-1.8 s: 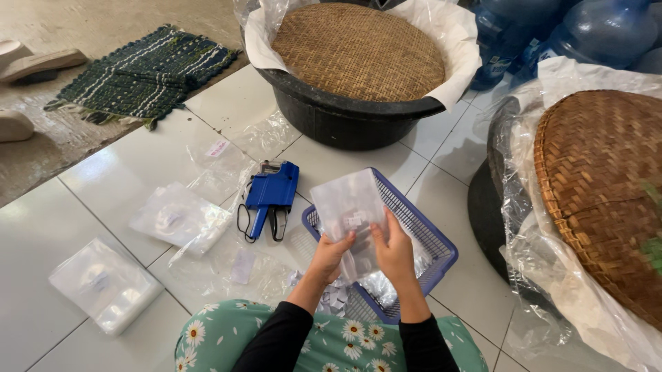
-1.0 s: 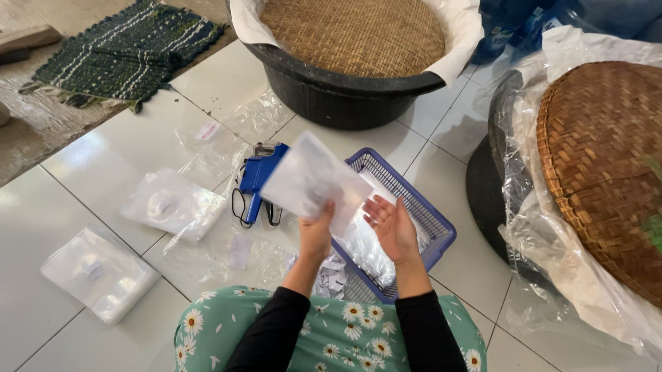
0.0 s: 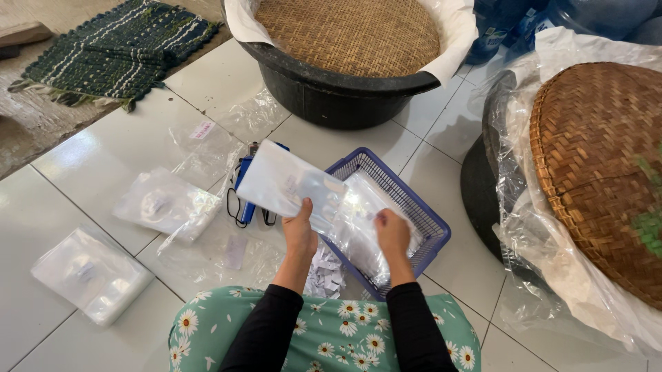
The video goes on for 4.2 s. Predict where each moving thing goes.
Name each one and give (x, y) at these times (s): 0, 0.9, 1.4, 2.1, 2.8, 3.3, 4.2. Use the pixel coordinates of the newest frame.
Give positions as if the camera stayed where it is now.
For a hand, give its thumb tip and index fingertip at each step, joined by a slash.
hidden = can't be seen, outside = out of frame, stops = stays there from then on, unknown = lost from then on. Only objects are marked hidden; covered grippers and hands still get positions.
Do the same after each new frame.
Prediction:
stack of clear plastic bags: (292, 186) (344, 202) (331, 194) (333, 190) (321, 196) (325, 194) (366, 217)
left hand: (309, 201)/(303, 190) (345, 218)/(348, 208) (324, 200)/(334, 193) (343, 213)/(342, 196) (332, 212)/(328, 201) (324, 203)/(333, 198) (357, 228)/(363, 223)
right hand: (375, 217)/(378, 214) (380, 209)/(399, 187) (362, 214)/(369, 190) (382, 207)/(367, 198) (434, 214)/(440, 212) (355, 220)/(343, 201) (393, 202)/(375, 190)

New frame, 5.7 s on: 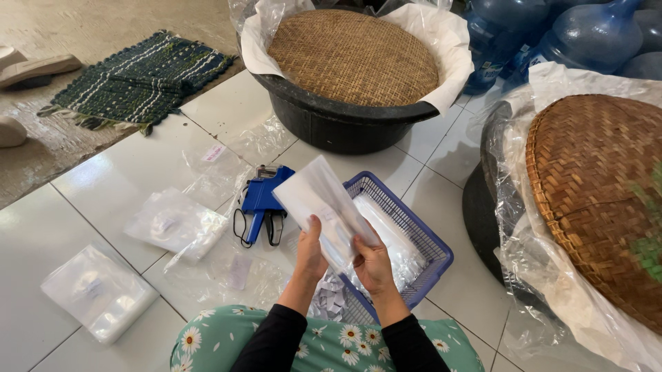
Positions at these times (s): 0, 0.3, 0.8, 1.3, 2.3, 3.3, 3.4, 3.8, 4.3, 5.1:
stack of clear plastic bags: (325, 210) (321, 214) (304, 211) (309, 214) (330, 218) (341, 218) (339, 218) (333, 211) (305, 209) (307, 212)
single clear plastic bag: hidden hidden hidden (374, 240) (421, 185) hidden hidden hidden hidden hidden
left hand: (316, 219)/(327, 212) (324, 222)/(328, 214) (307, 220)/(307, 211) (310, 221)/(310, 213) (329, 226)/(333, 219) (342, 231)/(344, 219) (341, 230)/(344, 219) (341, 230)/(343, 220) (320, 225)/(313, 213) (322, 226)/(315, 215)
right hand: (358, 239)/(359, 221) (357, 239)/(357, 219) (367, 272)/(402, 236) (367, 271)/(387, 236) (434, 218)/(447, 201) (370, 232)/(380, 212) (370, 232)/(382, 212) (393, 221)/(368, 214) (369, 247)/(405, 230) (370, 268)/(410, 244)

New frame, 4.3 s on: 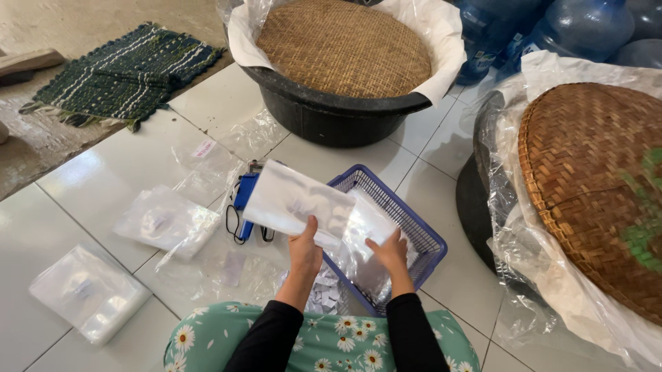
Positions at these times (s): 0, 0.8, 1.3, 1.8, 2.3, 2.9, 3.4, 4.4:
stack of clear plastic bags: (298, 204) (300, 206) (307, 208) (354, 225) (357, 227) (299, 209) (302, 211) (350, 224)
single clear plastic bag: hidden (368, 233) (374, 234) (385, 214) hidden hidden hidden hidden
left hand: (313, 219)/(306, 207) (316, 220)/(308, 209) (321, 221)/(316, 210) (344, 236)/(354, 229) (356, 244)/(362, 231) (305, 216)/(308, 208) (309, 218)/(309, 211) (354, 238)/(354, 227)
right hand: (364, 240)/(399, 222) (364, 261)/(404, 236) (408, 223)/(418, 216) (401, 222)/(409, 205) (373, 224)/(388, 208) (374, 234)/(400, 220) (372, 237)/(385, 238) (365, 219)/(383, 202)

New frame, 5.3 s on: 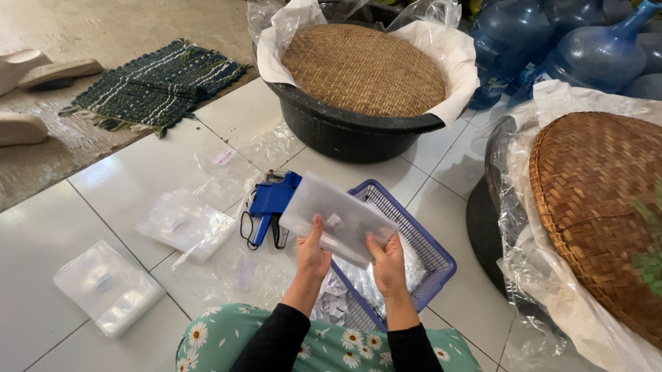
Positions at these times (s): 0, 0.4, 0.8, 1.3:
stack of clear plastic bags: (337, 219) (321, 223) (325, 217) (316, 218)
right hand: (370, 236)/(375, 223) (356, 248)/(350, 231) (353, 247)/(355, 233) (352, 246)/(349, 233)

